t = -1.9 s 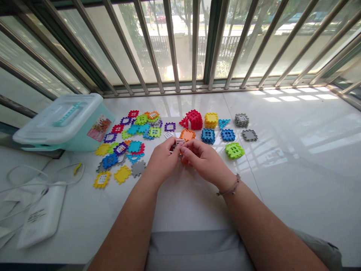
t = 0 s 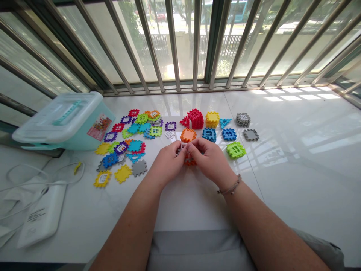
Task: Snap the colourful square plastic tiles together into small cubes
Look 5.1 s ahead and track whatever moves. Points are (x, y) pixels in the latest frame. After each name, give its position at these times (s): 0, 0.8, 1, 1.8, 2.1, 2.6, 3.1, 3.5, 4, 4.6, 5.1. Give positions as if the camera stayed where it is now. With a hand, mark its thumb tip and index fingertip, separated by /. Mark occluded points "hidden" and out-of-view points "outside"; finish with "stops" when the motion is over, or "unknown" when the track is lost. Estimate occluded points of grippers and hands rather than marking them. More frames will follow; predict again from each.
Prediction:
left hand: (189, 146)/(185, 155) (187, 145)/(185, 152) (187, 145)/(186, 153) (185, 149)/(185, 154) (185, 149)/(186, 154) (185, 149)/(187, 153) (185, 150)/(186, 155) stops

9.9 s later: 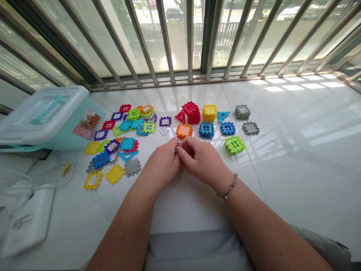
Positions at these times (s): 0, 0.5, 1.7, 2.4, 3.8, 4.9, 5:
grey square tile with white lattice insert: (177, 150) (176, 150) (164, 135) (173, 133) (234, 113) (177, 135) (176, 134)
left hand: (178, 151)/(180, 154) (179, 152)/(180, 155) (165, 126)/(165, 132) (176, 128)/(174, 130) (153, 119)/(165, 127) (187, 139)/(185, 136) (187, 138)/(186, 134)
right hand: (179, 151)/(182, 154) (179, 151)/(182, 154) (189, 137)/(191, 143) (186, 142)/(186, 137) (234, 118)/(236, 116) (186, 147)/(180, 136) (184, 149)/(178, 135)

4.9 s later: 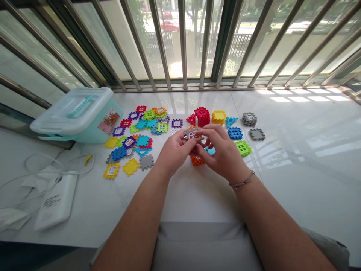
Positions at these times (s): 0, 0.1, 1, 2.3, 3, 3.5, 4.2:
grey square tile with white lattice insert: (192, 135) (191, 134) (238, 114) (228, 114) (224, 116) (217, 119) (214, 121)
left hand: (201, 139)/(198, 136) (201, 139)/(199, 135) (188, 132)/(182, 144) (197, 141)/(188, 151) (199, 143)/(189, 153) (201, 146)/(192, 155) (203, 148)/(192, 157)
right hand: (199, 146)/(196, 136) (197, 148)/(194, 135) (229, 118)/(241, 117) (225, 119)/(233, 134) (219, 123)/(229, 137) (213, 126)/(222, 139) (211, 127)/(221, 140)

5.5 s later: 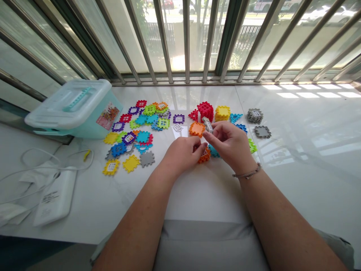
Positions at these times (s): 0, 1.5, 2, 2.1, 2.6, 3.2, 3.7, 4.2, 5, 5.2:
grey square tile with white lattice insert: (208, 125) (209, 124) (209, 124) (209, 124) (208, 125) (203, 128) (205, 126) (208, 126) (198, 129) (196, 130)
left hand: (206, 144)/(197, 154) (201, 135)/(191, 147) (201, 136)/(190, 147) (201, 136)/(191, 147) (201, 136)/(191, 147) (201, 141)/(193, 150) (200, 137)/(191, 147) (194, 124)/(192, 140) (192, 123)/(188, 139) (191, 123)/(188, 139)
right hand: (202, 134)/(218, 141) (202, 134)/(217, 140) (202, 134)/(217, 140) (202, 134)/(217, 140) (201, 135)/(216, 141) (198, 138)/(212, 143) (199, 137)/(213, 141) (202, 135)/(219, 141) (198, 139)/(209, 141) (200, 138)/(211, 140)

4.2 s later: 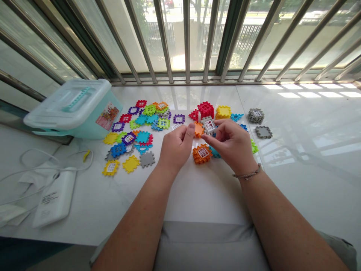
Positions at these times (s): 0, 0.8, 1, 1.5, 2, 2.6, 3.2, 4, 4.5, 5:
grey square tile with white lattice insert: (209, 126) (198, 130) (197, 130) stops
right hand: (202, 136)/(220, 141) (199, 139)/(210, 142) (200, 138)/(212, 141) (201, 138)/(212, 141) (200, 139)/(210, 141) (199, 139)/(210, 142) (198, 140)/(209, 143) (198, 142)/(206, 144) (196, 145)/(207, 143) (197, 145)/(207, 140)

